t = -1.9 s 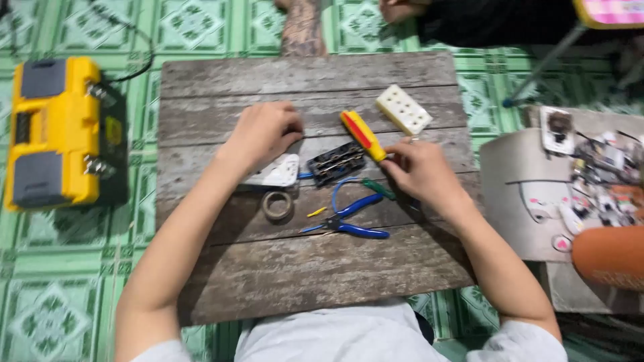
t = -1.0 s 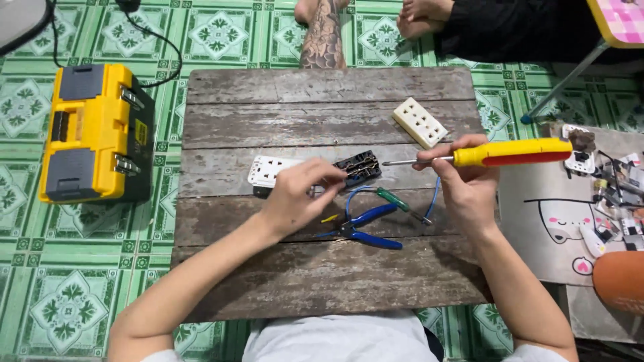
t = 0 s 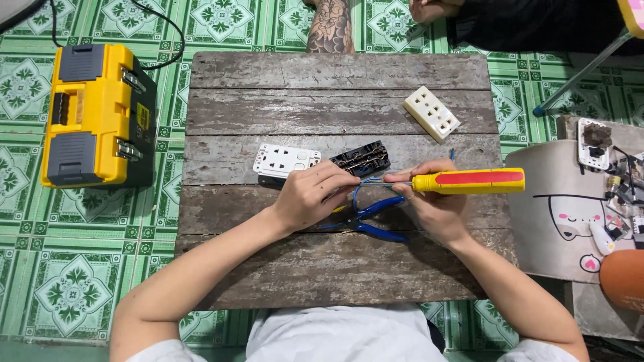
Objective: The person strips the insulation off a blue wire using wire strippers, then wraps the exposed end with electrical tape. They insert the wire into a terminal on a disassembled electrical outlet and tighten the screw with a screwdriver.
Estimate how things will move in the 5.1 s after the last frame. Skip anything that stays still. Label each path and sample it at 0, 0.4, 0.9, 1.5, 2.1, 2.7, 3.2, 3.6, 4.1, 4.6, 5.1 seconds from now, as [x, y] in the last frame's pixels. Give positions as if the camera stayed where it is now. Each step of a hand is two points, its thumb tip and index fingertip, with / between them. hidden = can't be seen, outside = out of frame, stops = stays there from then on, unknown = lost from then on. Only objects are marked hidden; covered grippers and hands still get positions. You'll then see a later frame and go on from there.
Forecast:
yellow and red screwdriver: [446, 182] [443, 177] [442, 175] [445, 173] [419, 169] [386, 182] [407, 167] [415, 159] [412, 161] [407, 160] [405, 162]
left hand: [351, 182]/[356, 181] [353, 184]/[356, 185] [354, 184]/[357, 184] [358, 182]/[364, 184] [321, 175]/[329, 166] [330, 181]/[328, 159] [318, 162]/[321, 154] [311, 188]/[300, 186] [304, 210]/[295, 187] [306, 209]/[301, 186] [309, 205]/[303, 183]
right hand: [392, 185]/[411, 175] [393, 182]/[412, 171] [395, 181]/[414, 170] [453, 175]/[404, 157] [433, 188]/[446, 159] [402, 195]/[386, 171] [418, 183]/[416, 164] [418, 179]/[421, 161] [419, 180]/[421, 163] [416, 178]/[417, 157] [411, 180]/[417, 156]

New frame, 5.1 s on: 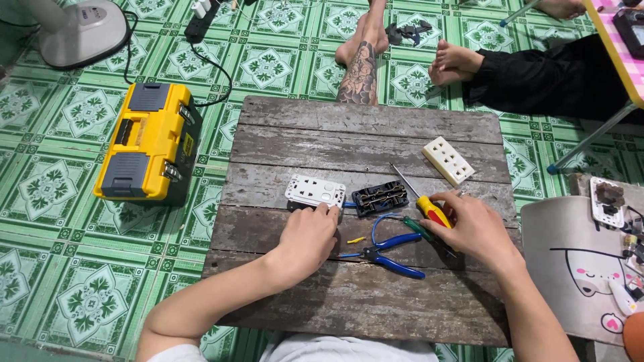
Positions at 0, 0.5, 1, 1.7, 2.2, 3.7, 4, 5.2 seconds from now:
blue-handled cutting pliers: [387, 254] [387, 254] [383, 257] [402, 250] [404, 247] [419, 226] [417, 227] [409, 232]
roll of black electrical tape: hidden [345, 227] [348, 208] [344, 196] [344, 195] [377, 221] stops
left hand: [331, 239]/[327, 217] [350, 231]/[341, 214] [351, 221]/[357, 192] [349, 210]/[350, 176] [350, 210]/[352, 177] [375, 235]/[381, 204] stops
right hand: [430, 223]/[435, 202] [409, 230]/[415, 222] [380, 269]/[385, 242] [403, 259]/[394, 236] [409, 254]/[402, 235] [405, 232]/[415, 210] [410, 233]/[407, 205] [405, 238]/[401, 213]

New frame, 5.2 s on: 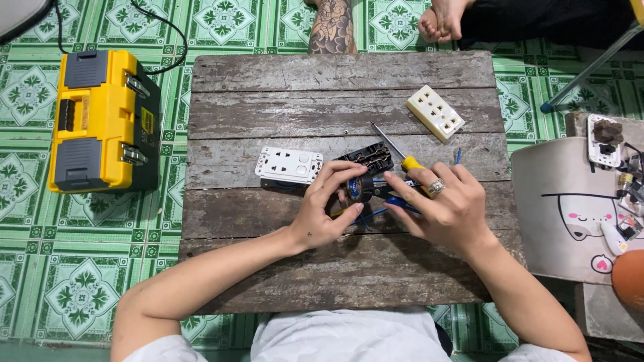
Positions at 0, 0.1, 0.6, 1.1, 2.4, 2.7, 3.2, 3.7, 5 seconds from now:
blue-handled cutting pliers: [396, 193] [397, 192] [399, 193] [398, 192] [395, 192] [396, 194] [405, 192] [413, 197] [406, 195]
roll of black electrical tape: [358, 188] [359, 187] [359, 188] [360, 187] [355, 186] [354, 188] [352, 188] [362, 194] [365, 208]
left hand: [360, 201]/[366, 171] [359, 200]/[366, 169] [362, 202]/[366, 170] [361, 201]/[366, 169] [357, 199]/[365, 169] [353, 200]/[366, 171] [348, 204]/[364, 173] [363, 209]/[372, 173] [362, 226]/[377, 178]
right hand: [392, 201]/[386, 174] [391, 199]/[388, 173] [390, 196]/[386, 170] [394, 200]/[390, 178] [391, 198]/[389, 179] [390, 197]/[389, 177] [394, 198]/[394, 171] [380, 193]/[390, 180] [390, 207]/[388, 184]

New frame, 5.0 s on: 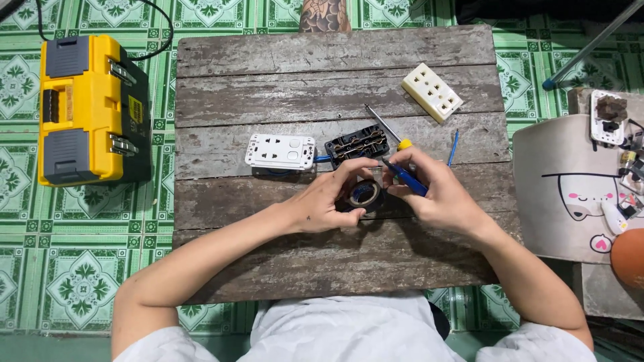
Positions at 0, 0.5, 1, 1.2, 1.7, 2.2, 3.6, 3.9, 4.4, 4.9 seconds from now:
blue-handled cutting pliers: [406, 178] [418, 171] [409, 180] [409, 181] [406, 184] [405, 184] [403, 186] [403, 186] [402, 184] [408, 180]
left hand: [361, 211]/[375, 161] [356, 209]/[375, 170] [356, 200]/[373, 172] [355, 199]/[374, 174] [356, 198]/[373, 173] [358, 198]/[373, 171] [359, 199]/[375, 172] [358, 198]/[375, 171] [358, 197]/[374, 171] [360, 193]/[374, 165]
right hand: [389, 191]/[387, 167] [395, 183]/[398, 158] [394, 183]/[393, 159] [396, 185]/[393, 161] [393, 190]/[392, 164] [395, 189]/[395, 167] [397, 192]/[394, 174] [398, 192]/[395, 174] [402, 191]/[394, 176] [396, 183]/[389, 165]

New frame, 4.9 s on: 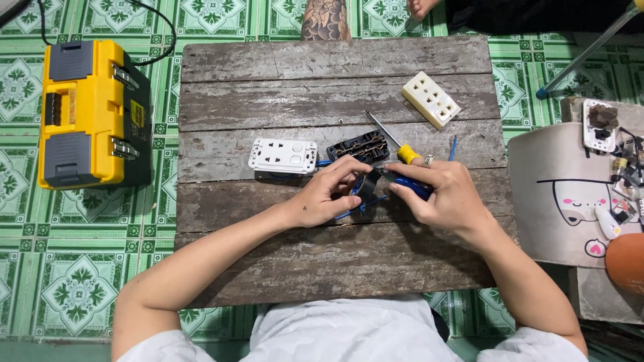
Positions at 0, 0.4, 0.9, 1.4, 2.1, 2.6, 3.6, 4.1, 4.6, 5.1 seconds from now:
blue-handled cutting pliers: [406, 183] [436, 161] [410, 179] [403, 182] [402, 183] [402, 184] [405, 184] [405, 181] [411, 174] [401, 181]
right hand: [395, 186]/[388, 168] [415, 161]/[416, 142] [394, 180]/[391, 159] [391, 187]/[389, 168] [394, 187]/[390, 168] [395, 190]/[391, 171] [399, 189]/[395, 172] [398, 186]/[395, 169] [401, 176]/[397, 158] [390, 183]/[386, 163]

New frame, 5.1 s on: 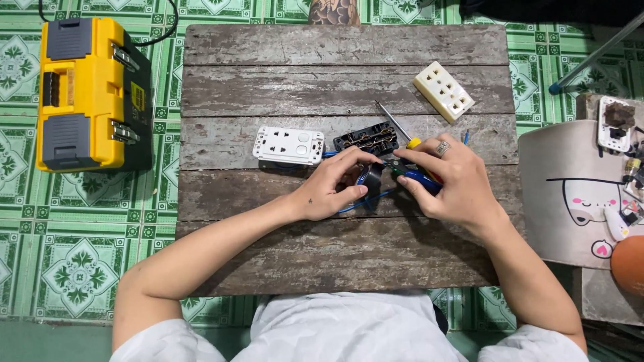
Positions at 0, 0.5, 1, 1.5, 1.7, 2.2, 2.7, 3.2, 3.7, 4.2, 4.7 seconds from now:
blue-handled cutting pliers: [414, 176] [412, 179] [420, 172] [424, 160] [424, 159] [425, 165] [402, 169] [402, 173] [402, 176] [401, 176] [401, 186]
roll of black electrical tape: [368, 181] [369, 182] [369, 182] [371, 184] [373, 189] [379, 205] stops
left hand: [365, 185]/[378, 160] [366, 187]/[379, 162] [366, 187]/[380, 162] [370, 192]/[382, 161] [372, 207]/[384, 170] [372, 202]/[379, 177] [368, 177]/[371, 162] [365, 171]/[365, 170] [357, 172]/[367, 169] [360, 179]/[367, 153] [354, 177]/[355, 158]
right hand: [402, 177]/[399, 156] [401, 181]/[396, 162] [410, 173]/[409, 151] [417, 164]/[414, 140] [416, 162]/[414, 138] [415, 161]/[412, 137] [397, 175]/[389, 158] [397, 173]/[387, 168] [390, 175]/[381, 168] [390, 179]/[381, 167] [389, 184]/[376, 179]

